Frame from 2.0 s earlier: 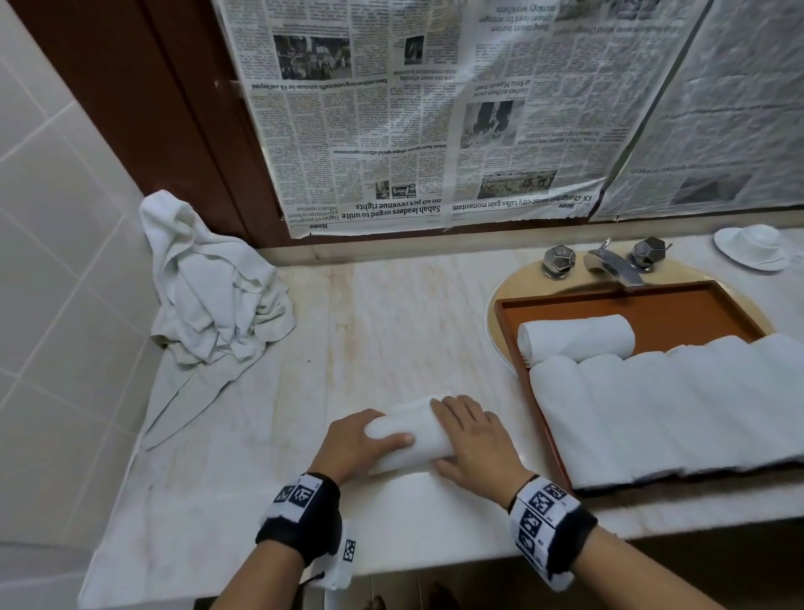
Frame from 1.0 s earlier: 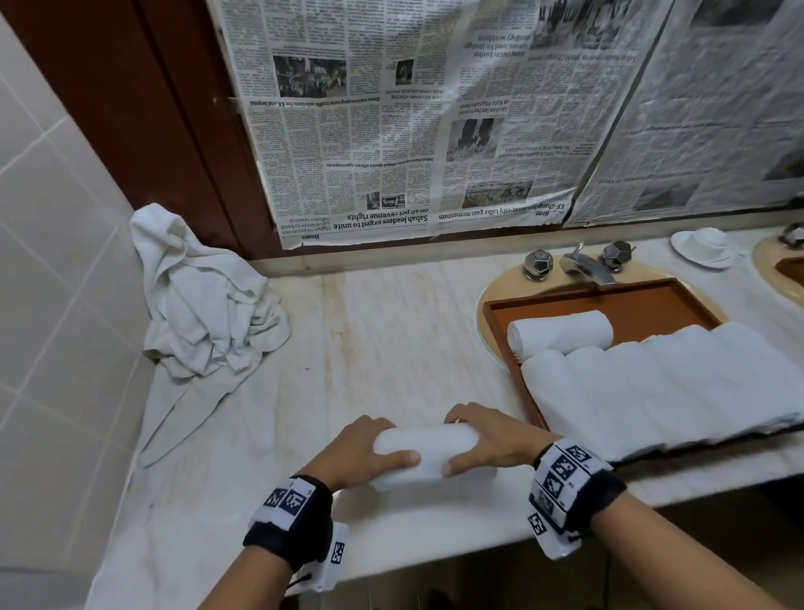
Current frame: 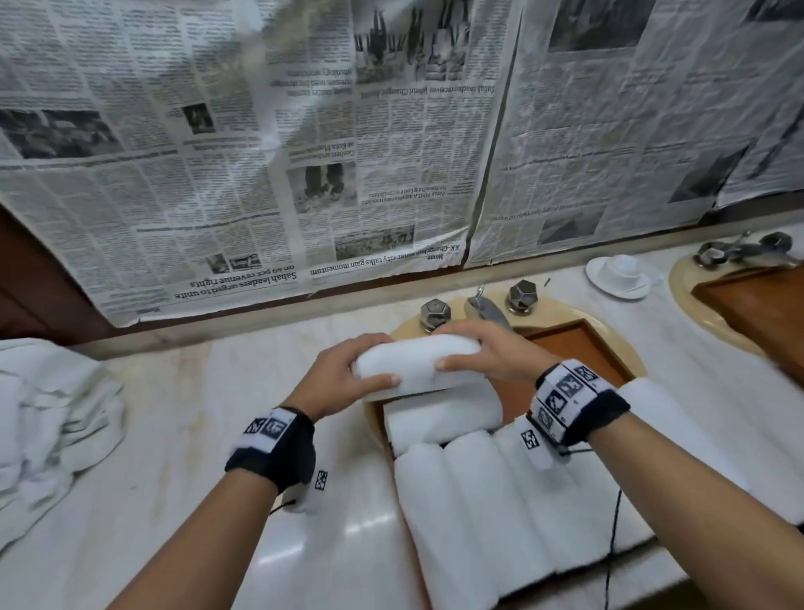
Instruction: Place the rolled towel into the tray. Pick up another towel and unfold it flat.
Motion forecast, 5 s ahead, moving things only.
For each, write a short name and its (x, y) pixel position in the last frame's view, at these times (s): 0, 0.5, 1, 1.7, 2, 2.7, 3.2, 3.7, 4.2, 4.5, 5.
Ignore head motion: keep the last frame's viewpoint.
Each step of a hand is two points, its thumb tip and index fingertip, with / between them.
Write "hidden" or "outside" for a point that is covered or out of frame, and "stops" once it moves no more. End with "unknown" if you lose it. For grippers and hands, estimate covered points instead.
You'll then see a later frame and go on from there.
rolled white towel: (416, 365) (428, 379) (421, 381) (420, 375) stops
white towel with small label: (35, 409) (35, 409) (35, 409) (35, 409) (35, 409) (35, 409) (35, 409) (35, 409) (39, 410) (59, 406) (36, 397)
left hand: (398, 381)/(393, 347) (412, 384)/(407, 359) (415, 383)/(398, 372) (397, 391)/(380, 360) (399, 390)/(378, 359) (360, 420)/(336, 384) (160, 513)/(139, 466) outside outside outside outside
right hand: (437, 367)/(433, 338) (444, 366)/(439, 357) (441, 367)/(436, 354) (456, 347)/(459, 365) (453, 365)/(453, 370) (416, 403)/(432, 356) (220, 483)/(250, 413) (22, 510)/(71, 439) (20, 405)/(57, 371) (31, 400)/(64, 380) (17, 349)/(17, 350)

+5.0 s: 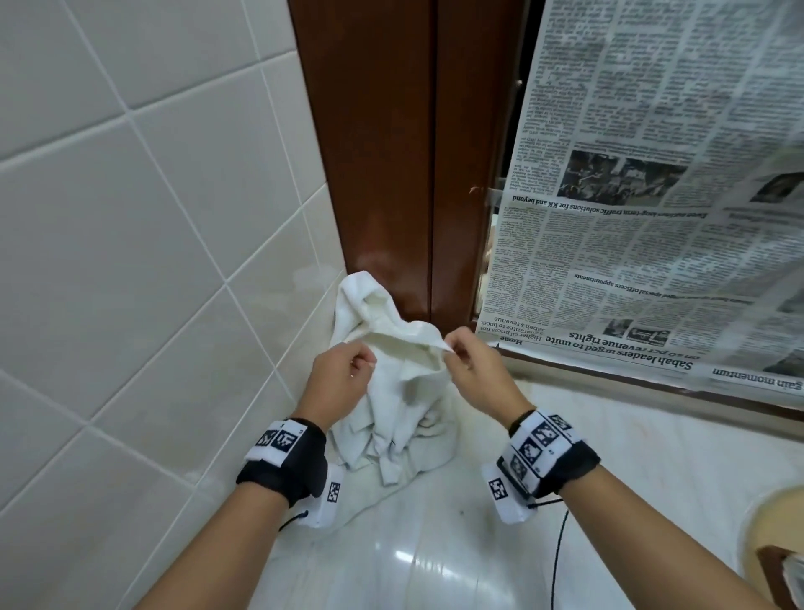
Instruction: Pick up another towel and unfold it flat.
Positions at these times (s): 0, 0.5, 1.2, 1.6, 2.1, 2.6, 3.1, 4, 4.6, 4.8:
white towel with small label: (400, 377) (452, 433) outside outside outside outside (419, 593) outside outside outside
left hand: (366, 362)/(374, 360) (406, 402)/(406, 401) outside outside outside outside (386, 566)/(383, 547) outside outside outside
right hand: (445, 353)/(446, 354) (520, 394)/(520, 398) outside outside outside outside outside/(486, 585) outside outside outside

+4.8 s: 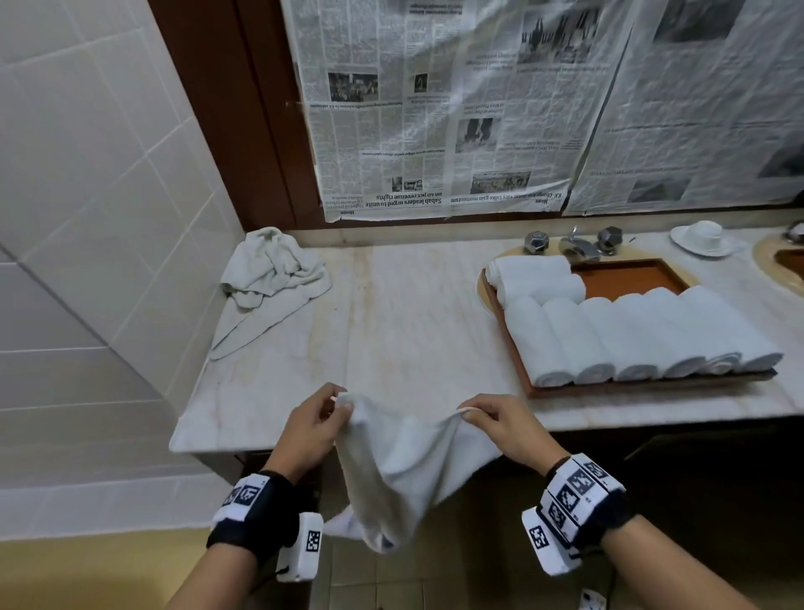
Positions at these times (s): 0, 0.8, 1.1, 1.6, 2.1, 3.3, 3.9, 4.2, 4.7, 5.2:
white towel with small label: (396, 468) (375, 398) (370, 388) (396, 349) (401, 321) (399, 309) (400, 312) (401, 326) (401, 332) (401, 338)
left hand: (351, 406)/(350, 405) (284, 311)/(282, 314) (282, 291)/(284, 294) (310, 253)/(313, 254) (328, 241)/(332, 243) (371, 265)/(367, 262) (380, 280)/(370, 274) (370, 299)/(358, 286) (379, 319)/(371, 308) (371, 328)/(361, 315)
right hand: (464, 414)/(459, 419) (482, 310)/(483, 318) (469, 288)/(466, 290) (468, 252)/(466, 254) (457, 241)/(455, 241) (415, 264)/(419, 260) (415, 281)/(422, 268) (431, 294)/(439, 279) (426, 315)/(436, 305) (445, 324)/(457, 316)

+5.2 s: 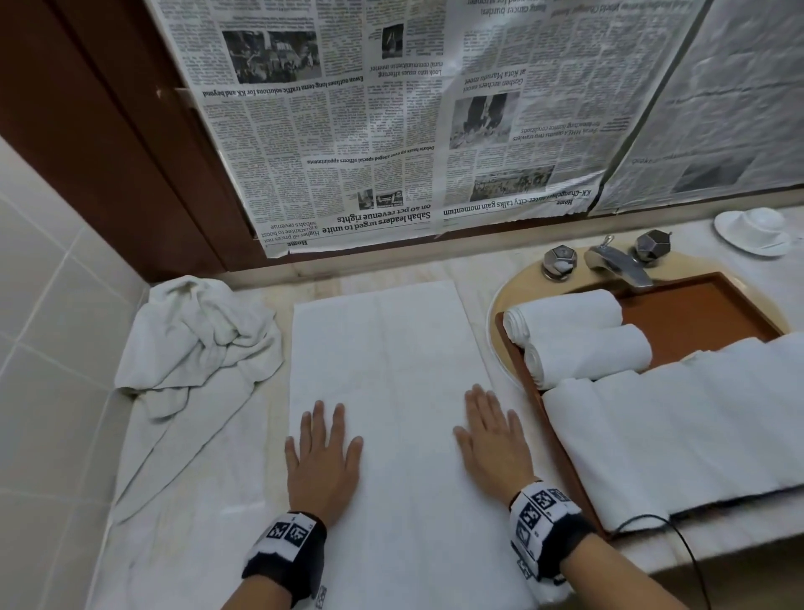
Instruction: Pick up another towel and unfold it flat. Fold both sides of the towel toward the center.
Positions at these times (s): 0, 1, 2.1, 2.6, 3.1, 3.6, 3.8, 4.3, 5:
white towel with small label: (400, 447) (407, 407) (417, 410) (421, 402) (368, 385) (364, 396) (366, 394) (369, 393) (380, 412)
left hand: (355, 442)/(337, 407) (458, 322)/(464, 322) (455, 321)/(454, 319) (460, 294)/(462, 290) (306, 336)/(319, 330) (314, 337)/(322, 325) (314, 334)/(325, 321) (319, 326)/(319, 306) (336, 357)/(334, 336)
right hand: (462, 426)/(471, 393) (476, 430)/(486, 415) (486, 400)/(490, 403) (489, 377)/(493, 381) (341, 398)/(345, 398) (327, 409)/(332, 414) (331, 411)/(336, 416) (334, 409)/(339, 415) (398, 382)/(403, 353)

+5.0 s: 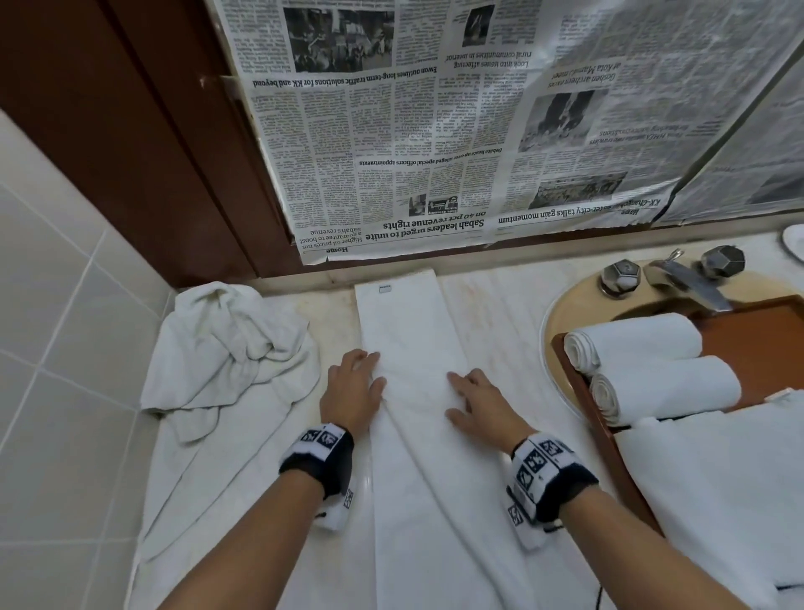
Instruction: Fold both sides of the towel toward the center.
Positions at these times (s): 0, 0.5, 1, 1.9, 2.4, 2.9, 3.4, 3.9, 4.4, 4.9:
white towel with small label: (427, 440) (434, 460) (422, 474) (413, 467) (409, 425) (411, 398) (411, 417) (422, 464) (435, 485) (444, 499)
left hand: (379, 377)/(375, 353) (382, 410)/(391, 409) (360, 416)/(372, 416) (395, 416)/(390, 383) (377, 379)/(370, 350) (378, 322)/(373, 299) (360, 382)/(356, 353) (397, 441)/(388, 401) (414, 465)/(406, 425) (396, 534)/(404, 501)
right hand: (448, 409)/(450, 374) (469, 493)/(476, 491) (379, 563)/(379, 546) (426, 437)/(418, 416) (430, 385)/(429, 354) (415, 320)/(418, 295) (447, 363)/(448, 336) (439, 431)/(440, 393) (462, 475)/(459, 431) (491, 538)/(498, 489)

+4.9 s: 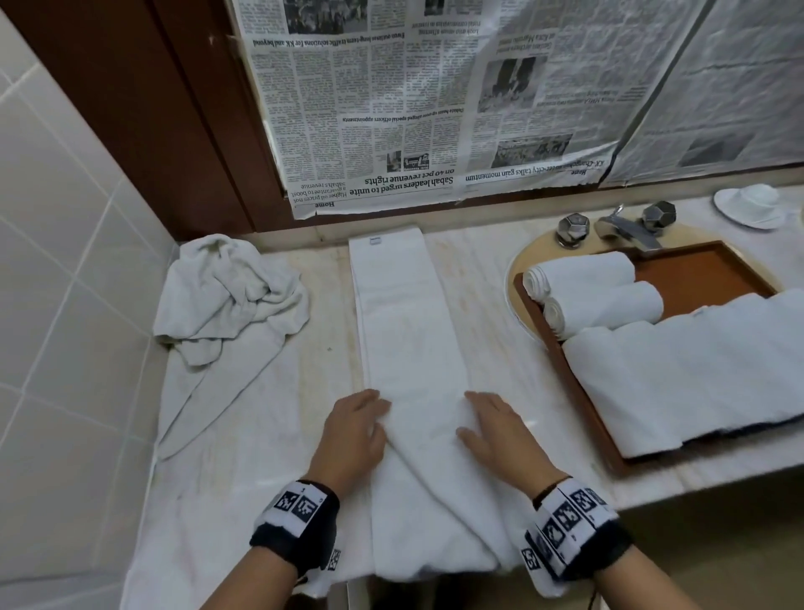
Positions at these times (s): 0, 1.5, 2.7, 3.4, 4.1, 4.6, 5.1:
white towel with small label: (421, 402) (414, 428) (422, 384) (428, 380) (424, 386) (422, 387) (430, 390)
left hand: (380, 427)/(387, 408) (371, 459)/(372, 440) (401, 363)/(385, 335) (411, 427)/(392, 391) (431, 487)/(402, 434) (440, 482)/(429, 443) (422, 513)/(412, 471)
right hand: (460, 429)/(466, 395) outside (431, 359)/(430, 330) (483, 418)/(475, 383) (485, 502)/(476, 456) (454, 487)/(451, 455) (502, 535)/(495, 497)

